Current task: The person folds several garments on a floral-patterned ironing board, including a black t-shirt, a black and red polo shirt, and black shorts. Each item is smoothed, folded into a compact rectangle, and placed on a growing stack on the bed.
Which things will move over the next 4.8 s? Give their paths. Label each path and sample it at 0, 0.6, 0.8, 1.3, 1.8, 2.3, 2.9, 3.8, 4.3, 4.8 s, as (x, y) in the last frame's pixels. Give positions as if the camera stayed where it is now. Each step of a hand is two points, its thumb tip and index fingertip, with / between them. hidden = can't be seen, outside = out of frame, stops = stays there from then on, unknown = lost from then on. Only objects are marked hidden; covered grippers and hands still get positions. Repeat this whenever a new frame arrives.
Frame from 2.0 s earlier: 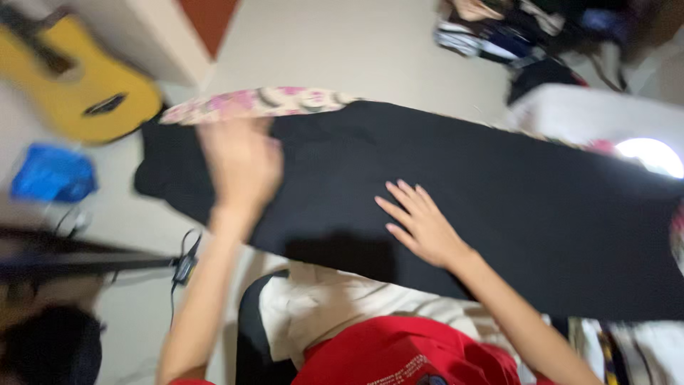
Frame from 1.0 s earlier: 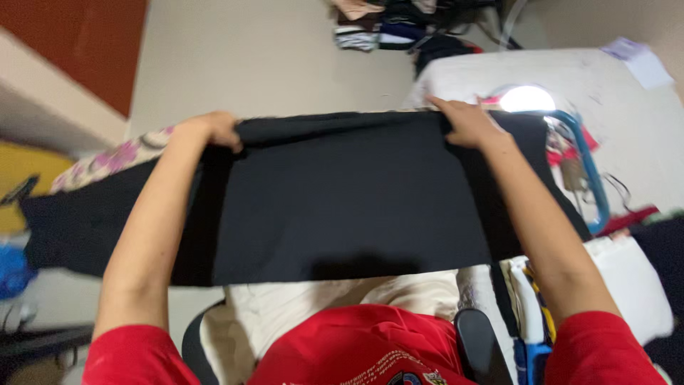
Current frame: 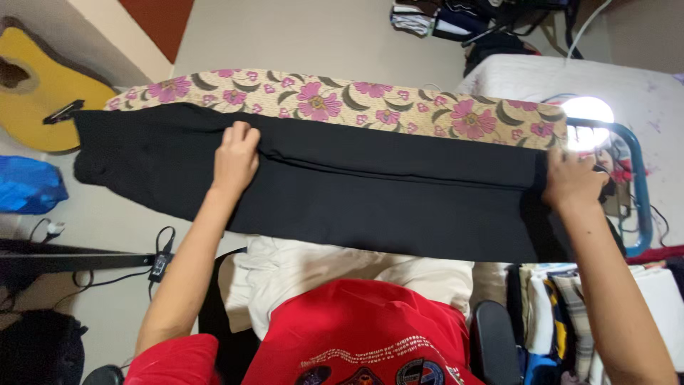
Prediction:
black trousers: (347, 187) (354, 189) (343, 186) (341, 201) (320, 194) (336, 191) (389, 189) (404, 178) (402, 180) (413, 181)
left hand: (254, 147)/(257, 137) (283, 162)/(295, 145) (280, 171)/(287, 154) (310, 155)/(303, 130) (72, 179)/(36, 186) (121, 187)/(140, 180) (300, 219)/(322, 187) (255, 148)/(269, 116) (259, 203)/(271, 166) (266, 161)/(236, 120)
right hand: (553, 188)/(559, 155) (595, 200)/(600, 192) (584, 215)/(594, 205) (323, 188)/(314, 154) (325, 196)/(309, 164) (292, 197)/(277, 171) (332, 201)/(320, 179) (330, 179)/(327, 157) (331, 173)/(325, 143) (300, 194)/(305, 151)

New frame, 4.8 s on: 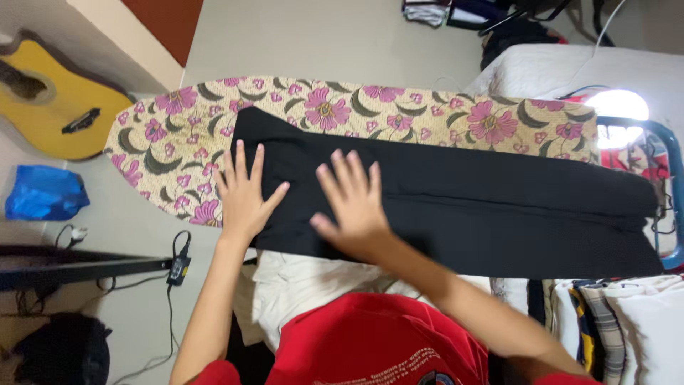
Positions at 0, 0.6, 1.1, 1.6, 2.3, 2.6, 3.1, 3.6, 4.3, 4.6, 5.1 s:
black trousers: (438, 205) (446, 206) (499, 209) (498, 215) (505, 207) (500, 209) (456, 213) (527, 229) (518, 216) (532, 216) (551, 205)
left hand: (287, 182)/(258, 142) (324, 178)/(301, 194) (427, 138)/(409, 142) (429, 126)/(399, 141) (419, 204)/(397, 156) (403, 189)/(367, 168) (362, 191)/(363, 180) (513, 165)/(503, 124) (472, 162)/(447, 135) (464, 179)/(439, 156) (492, 135)/(473, 138)
right hand: (321, 216)/(326, 173) (323, 233)/(353, 198) (397, 238)/(378, 249) (499, 146)/(520, 122) (457, 161)/(486, 131) (445, 180)/(475, 144) (384, 289)/(422, 240) (445, 261)/(451, 258) (487, 278)/(563, 258) (492, 318)/(545, 255) (575, 244)/(571, 240)

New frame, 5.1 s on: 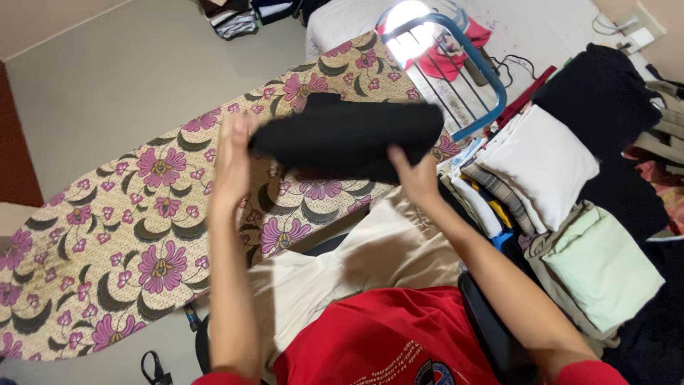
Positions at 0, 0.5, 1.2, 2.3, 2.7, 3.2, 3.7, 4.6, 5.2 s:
black trousers: (347, 137) (348, 125) (354, 119) (338, 122) (391, 157) outside (614, 172) (604, 133) (588, 140)
left hand: (236, 123)/(252, 129) (306, 112)/(288, 127) (298, 82)/(302, 109) (326, 93)/(292, 120) (393, 112)/(356, 115) outside (649, 150)/(679, 107) (619, 145)/(629, 116) outside
right hand: (393, 150)/(395, 148) (383, 102)/(413, 86) (398, 79)/(410, 71) (391, 107)/(417, 91) (482, 142)/(460, 146) outside (659, 184)/(647, 193) (662, 181)/(667, 189) outside

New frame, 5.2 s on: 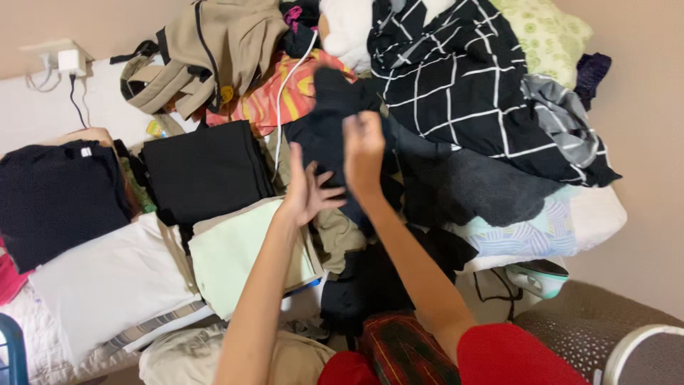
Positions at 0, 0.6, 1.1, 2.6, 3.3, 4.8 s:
black t-shirt with green patch: (333, 128) (71, 361) outside outside outside outside
left hand: (309, 148)/(332, 162) outside/(95, 328) unknown
right hand: (352, 124)/(352, 129) (249, 289)/(228, 274) outside unknown

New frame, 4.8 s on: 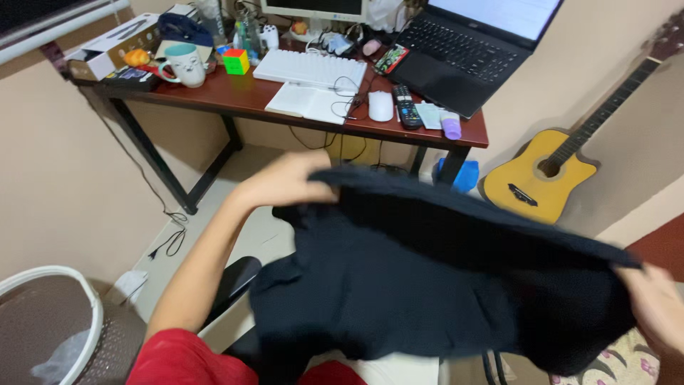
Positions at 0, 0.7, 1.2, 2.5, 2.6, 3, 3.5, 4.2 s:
black t-shirt with green patch: (438, 273) (429, 281) (420, 291) (408, 332) (431, 334) outside outside outside
left hand: (326, 209)/(321, 182) (291, 235)/(305, 211) (290, 266)/(311, 231) (330, 273)/(350, 259) (350, 258)/(362, 251) (419, 305)/(433, 312) outside (572, 356)/(603, 368)
right hand: (617, 265)/(602, 269) (604, 243)/(588, 249) (593, 242)/(582, 247) unknown

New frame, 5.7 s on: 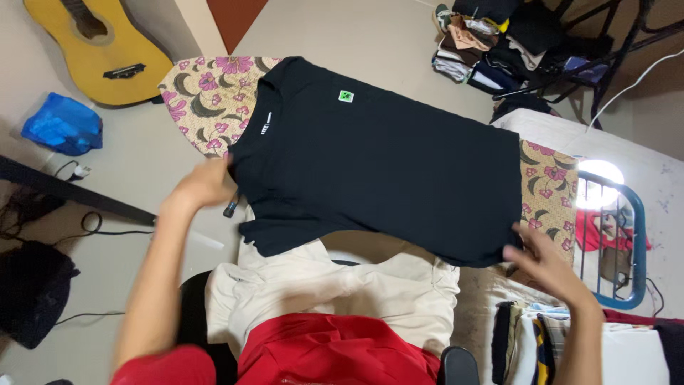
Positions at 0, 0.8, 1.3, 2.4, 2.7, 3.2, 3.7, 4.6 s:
black t-shirt with green patch: (379, 166) (385, 184) (381, 173) (407, 153) (400, 155) (392, 158) (383, 147) (381, 179)
left hand: (234, 193)/(225, 163) (238, 185)/(211, 167) (279, 91)/(260, 94) (360, 47)/(351, 34) (347, 53)/(331, 48) (289, 40)/(276, 42) (206, 150)/(206, 154) (244, 240)/(245, 226)
right hand: (508, 250)/(519, 229) (510, 267)/(523, 276) (504, 144)/(524, 138) (550, 92)/(549, 90) (531, 112)/(557, 106) (515, 151)/(526, 161) (502, 234)/(513, 259) (522, 311)/(542, 301)

